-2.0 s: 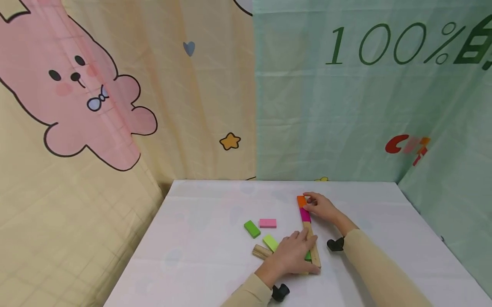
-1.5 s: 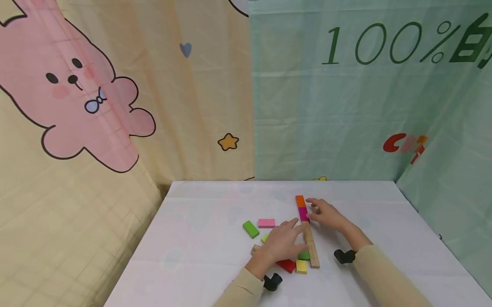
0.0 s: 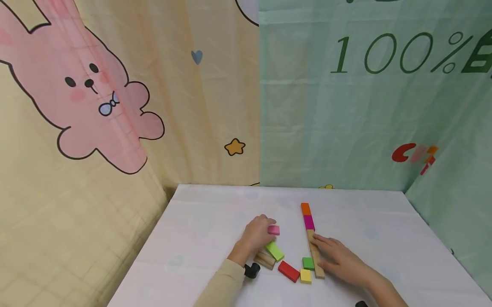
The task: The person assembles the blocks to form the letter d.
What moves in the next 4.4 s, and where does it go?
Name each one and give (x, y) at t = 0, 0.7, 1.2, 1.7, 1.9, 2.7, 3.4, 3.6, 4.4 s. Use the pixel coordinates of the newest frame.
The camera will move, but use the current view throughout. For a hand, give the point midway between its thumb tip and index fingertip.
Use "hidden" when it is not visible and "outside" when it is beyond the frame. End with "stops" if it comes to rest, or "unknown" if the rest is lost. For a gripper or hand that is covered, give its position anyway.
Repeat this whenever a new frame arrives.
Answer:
pink rectangular block: (273, 230) (272, 230) (273, 230) (274, 229) (275, 229) (281, 226) (288, 224) (290, 224) (297, 225)
left hand: (273, 232) (269, 232) (270, 233) (272, 233) (273, 232) (279, 230) (285, 228) (287, 228) (294, 228)

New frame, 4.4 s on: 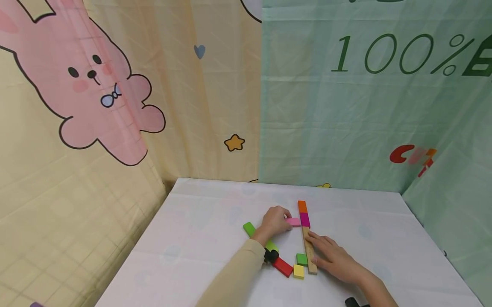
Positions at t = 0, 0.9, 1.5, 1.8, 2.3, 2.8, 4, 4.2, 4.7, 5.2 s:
left hand: (290, 225) (292, 227) (292, 227) (292, 228) (290, 227) (284, 226) (277, 245) (275, 247) (272, 250) (270, 249)

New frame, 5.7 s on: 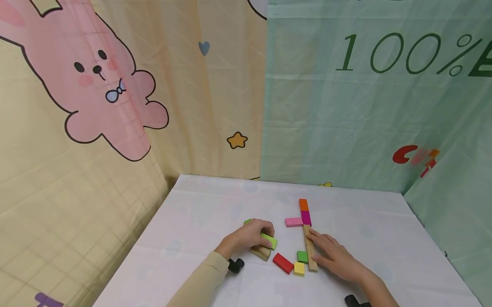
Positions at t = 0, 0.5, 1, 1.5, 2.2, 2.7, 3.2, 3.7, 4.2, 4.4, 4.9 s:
light lime-green rectangular block: (269, 241) (270, 238) (272, 234) (274, 232) (277, 229) stops
left hand: (271, 244) (273, 238) (277, 234) (278, 231) (281, 227) stops

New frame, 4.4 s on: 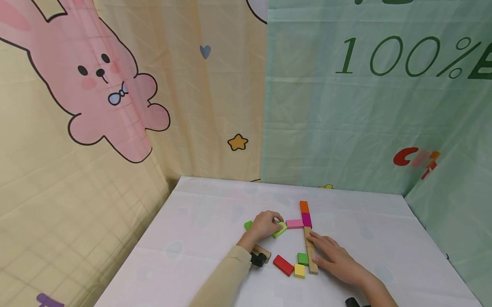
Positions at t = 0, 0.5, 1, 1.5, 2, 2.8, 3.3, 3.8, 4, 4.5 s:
left hand: (282, 226) (282, 227) (282, 225) (277, 223) (269, 223) (255, 225) (251, 225) (249, 227) stops

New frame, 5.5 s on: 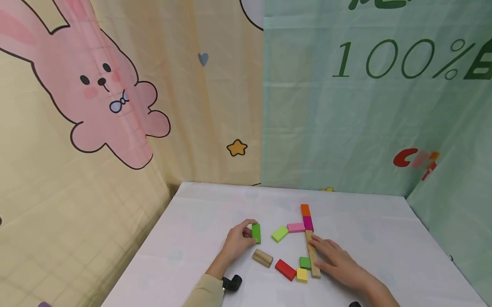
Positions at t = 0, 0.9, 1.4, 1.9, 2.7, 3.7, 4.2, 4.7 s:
green rectangular block: (256, 233) (261, 236) (264, 238) (268, 242) (272, 247) stops
left hand: (255, 234) (260, 234) (265, 237) (268, 241) (270, 246) stops

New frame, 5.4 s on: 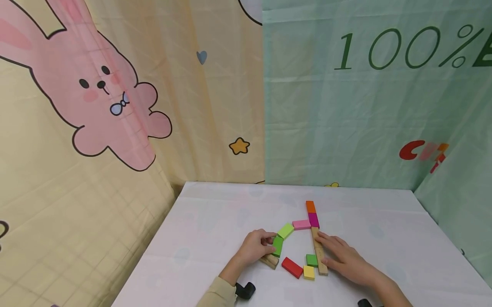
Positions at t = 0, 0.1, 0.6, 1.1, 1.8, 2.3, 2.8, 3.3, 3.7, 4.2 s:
red rectangular block: (292, 268) (292, 268) (292, 268) (292, 268) (292, 268) (292, 268) (292, 268) (292, 268) (293, 263) (290, 258)

